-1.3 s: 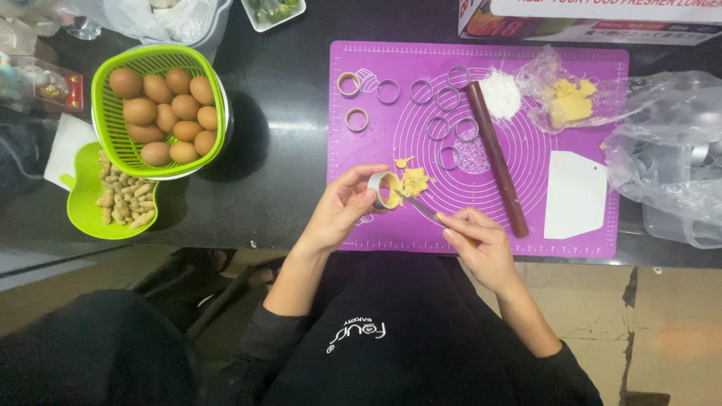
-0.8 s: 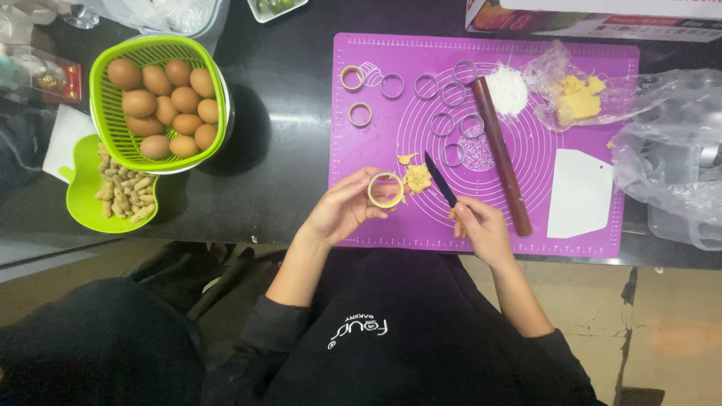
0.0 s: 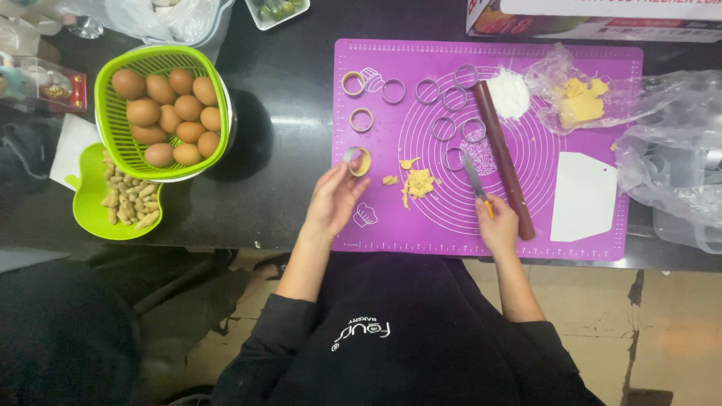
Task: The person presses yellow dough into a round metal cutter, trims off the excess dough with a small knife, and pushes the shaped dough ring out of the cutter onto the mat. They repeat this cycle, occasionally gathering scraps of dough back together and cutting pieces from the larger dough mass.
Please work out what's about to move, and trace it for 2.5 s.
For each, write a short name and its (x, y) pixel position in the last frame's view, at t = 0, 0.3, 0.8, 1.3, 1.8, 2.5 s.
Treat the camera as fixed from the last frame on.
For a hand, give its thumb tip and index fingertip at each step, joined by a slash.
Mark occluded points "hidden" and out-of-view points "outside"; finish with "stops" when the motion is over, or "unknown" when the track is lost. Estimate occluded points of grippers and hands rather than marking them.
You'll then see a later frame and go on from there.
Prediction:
left hand: (348, 164)/(357, 159) (362, 163)/(344, 140) (390, 187)/(392, 160) (405, 187)/(406, 171) (420, 193)/(421, 172) (409, 190)/(405, 177)
right hand: (477, 197)/(479, 194) (488, 199)/(494, 188) (454, 197)/(463, 179) (415, 196)/(423, 169) (434, 191)/(440, 178) (417, 199)/(427, 177)

